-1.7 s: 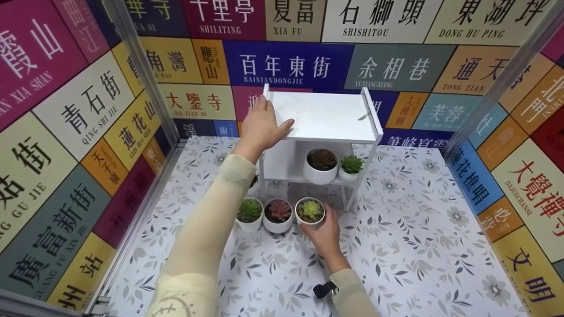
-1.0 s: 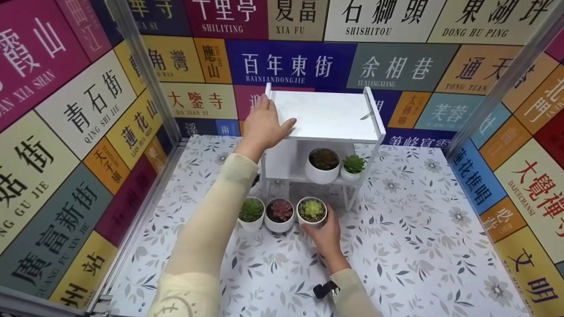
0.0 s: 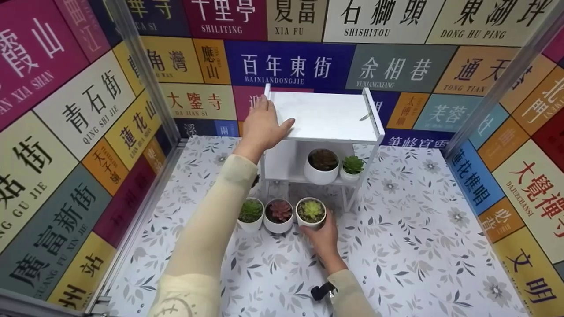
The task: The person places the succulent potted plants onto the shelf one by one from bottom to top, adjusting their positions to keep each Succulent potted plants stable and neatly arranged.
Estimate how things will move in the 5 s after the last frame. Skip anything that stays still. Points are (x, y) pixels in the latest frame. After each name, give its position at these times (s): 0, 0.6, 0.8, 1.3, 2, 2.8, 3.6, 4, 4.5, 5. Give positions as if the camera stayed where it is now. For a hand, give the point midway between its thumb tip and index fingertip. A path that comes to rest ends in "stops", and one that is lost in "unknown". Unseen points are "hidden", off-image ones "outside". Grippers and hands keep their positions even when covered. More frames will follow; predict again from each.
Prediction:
light green succulent in white pot: (311, 213) (311, 213) (311, 213) (312, 213) (313, 215) (314, 211) (313, 207) (311, 205) (308, 203) (305, 201)
right hand: (317, 212) (317, 212) (318, 213) (318, 213) (322, 214) (320, 211) (319, 207) (317, 205) (315, 204) (311, 200)

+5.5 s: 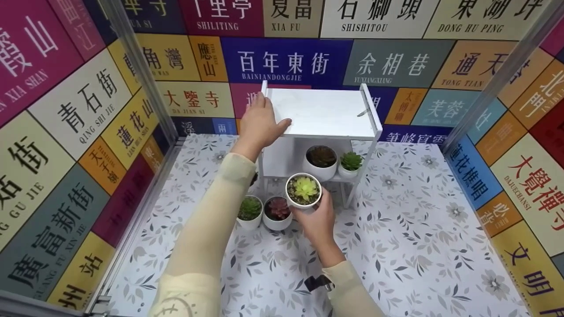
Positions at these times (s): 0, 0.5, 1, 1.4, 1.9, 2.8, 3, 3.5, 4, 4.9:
light green succulent in white pot: (304, 191) (303, 187) (300, 183) (297, 181) (295, 178) (290, 173) (289, 172) (288, 171) stops
right hand: (310, 192) (309, 188) (306, 184) (303, 182) (300, 179) (295, 172) stops

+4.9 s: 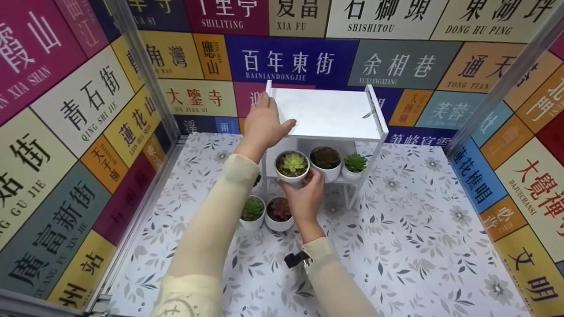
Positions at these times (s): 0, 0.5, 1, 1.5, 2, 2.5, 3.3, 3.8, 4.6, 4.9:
right hand: (299, 170) (299, 170) (300, 171) (301, 171) (300, 173) (299, 176) (295, 188) (290, 196) (286, 203) (284, 204)

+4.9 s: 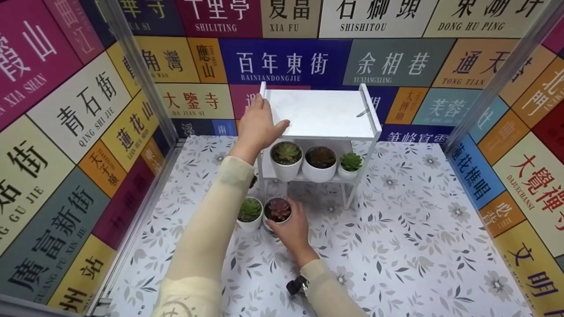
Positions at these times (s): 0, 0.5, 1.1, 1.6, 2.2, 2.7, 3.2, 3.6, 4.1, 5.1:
red succulent in white pot: (278, 212) (277, 213) (277, 212) (278, 212) (278, 212) (279, 213) (279, 214) (282, 214) (285, 211) (302, 203)
right hand: (281, 204) (283, 205) (282, 208) (282, 209) (283, 210) (284, 210) (284, 210) (288, 210) (290, 207) (307, 199)

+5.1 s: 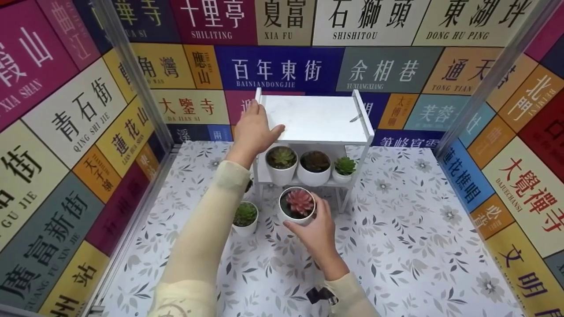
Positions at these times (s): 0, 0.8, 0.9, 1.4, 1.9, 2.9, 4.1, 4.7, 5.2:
red succulent in white pot: (297, 206) (316, 198) (317, 197) (325, 190) (335, 183) (345, 168) (355, 153) (354, 143) (356, 136)
right hand: (302, 203) (321, 195) (323, 194) (331, 186) (340, 180) (351, 166) (362, 149) (361, 140) (362, 131)

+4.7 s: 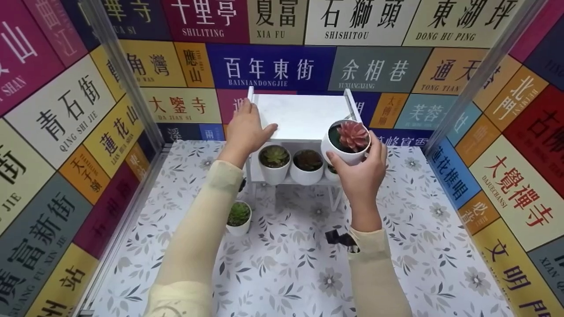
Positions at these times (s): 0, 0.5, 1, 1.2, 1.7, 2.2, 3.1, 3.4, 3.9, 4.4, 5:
red succulent in white pot: (346, 142) (348, 135) (345, 130) (345, 129) (342, 122) (338, 116) stops
right hand: (354, 138) (355, 130) (352, 125) (351, 124) (355, 125) (353, 126) (341, 144) (326, 155) (305, 169) (287, 183) (271, 194)

